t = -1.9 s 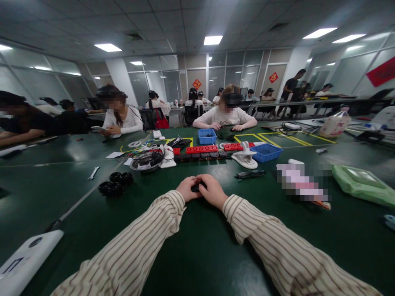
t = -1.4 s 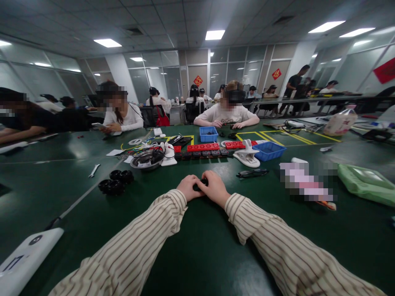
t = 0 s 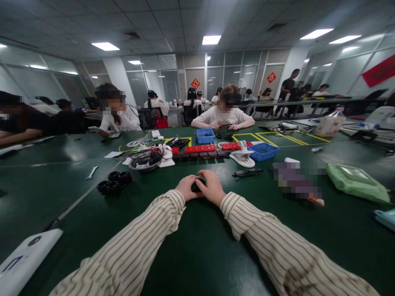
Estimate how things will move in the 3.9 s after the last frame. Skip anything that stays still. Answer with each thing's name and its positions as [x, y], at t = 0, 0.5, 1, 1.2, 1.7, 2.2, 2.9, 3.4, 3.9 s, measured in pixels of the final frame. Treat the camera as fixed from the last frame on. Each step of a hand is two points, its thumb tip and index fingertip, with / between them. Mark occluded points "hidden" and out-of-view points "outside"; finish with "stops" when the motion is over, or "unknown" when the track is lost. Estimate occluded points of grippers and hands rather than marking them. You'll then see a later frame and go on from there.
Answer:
right hand: [197, 181]/[197, 176] [257, 154]/[277, 145] [194, 181]/[201, 174] [196, 188]/[199, 183] [194, 186]/[199, 178] [198, 189]/[194, 182] [198, 187]/[195, 183] [197, 186]/[198, 183] [195, 185]/[200, 180]

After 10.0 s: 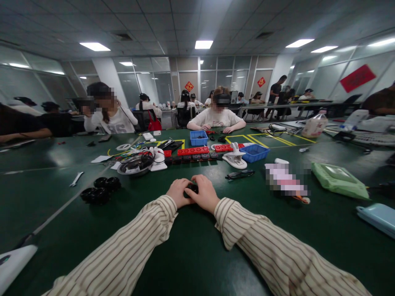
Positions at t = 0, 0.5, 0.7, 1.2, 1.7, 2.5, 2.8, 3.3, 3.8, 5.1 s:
black round plastic housing: [190, 192] [190, 193] [191, 192] [190, 192] [187, 193] [186, 191] [168, 189] [98, 215] hidden [77, 199]
small black ring cap: [194, 187] [193, 188] [194, 187] [194, 187] [192, 188] [196, 180] [196, 184] [195, 185] [195, 185] [199, 178]
left hand: [194, 200]/[193, 186] [193, 200]/[194, 187] [193, 198]/[192, 189] [194, 201]/[192, 185] [192, 200]/[193, 188] [191, 196]/[190, 190] [173, 195]/[173, 185] [108, 216]/[104, 211] unknown
right hand: [187, 190]/[191, 183] [189, 190]/[189, 181] [187, 189]/[192, 184] [188, 189]/[191, 182] [189, 191]/[187, 187] [194, 182]/[190, 174] [194, 186]/[195, 184] [194, 189]/[194, 185] [194, 189]/[193, 181] [195, 179]/[195, 174]

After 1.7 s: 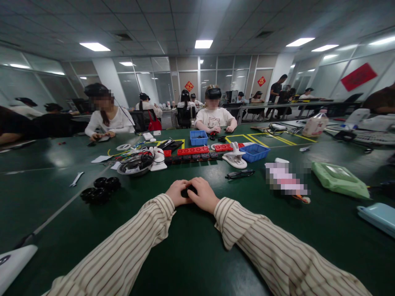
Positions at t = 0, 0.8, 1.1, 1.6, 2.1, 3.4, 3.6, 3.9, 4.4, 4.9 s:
black round plastic housing: [187, 193] [186, 190] [168, 189] [98, 215] hidden [77, 199] [47, 204] [72, 202] [81, 201] [77, 205]
small black ring cap: [191, 188] [196, 180] [196, 184] [195, 185] [195, 185] [198, 178] [198, 178] hidden hidden hidden
left hand: [192, 200]/[193, 188] [191, 196]/[190, 189] [173, 194]/[173, 185] [108, 216]/[104, 211] unknown
right hand: [189, 191]/[187, 187] [194, 181]/[190, 174] [194, 186]/[195, 183] [194, 189]/[194, 184] [194, 189]/[193, 181] [195, 178]/[194, 173] [195, 179]/[194, 175] [195, 180]/[193, 178] stops

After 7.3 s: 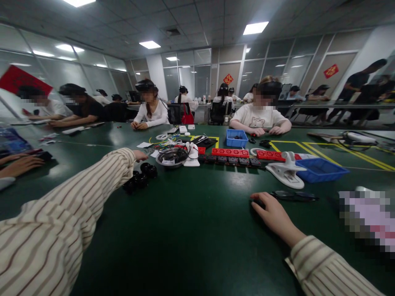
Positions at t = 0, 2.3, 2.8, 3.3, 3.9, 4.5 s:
black round plastic housing: [151, 171] hidden hidden [189, 187] [267, 266] [244, 225]

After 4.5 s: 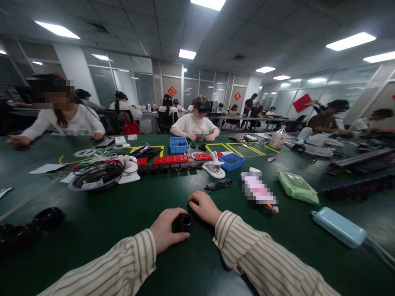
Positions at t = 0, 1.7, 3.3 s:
white earbud case: [254, 171] [273, 173] [292, 293]
right hand: [191, 203]/[189, 203] [271, 178]/[277, 179] outside/[290, 283]

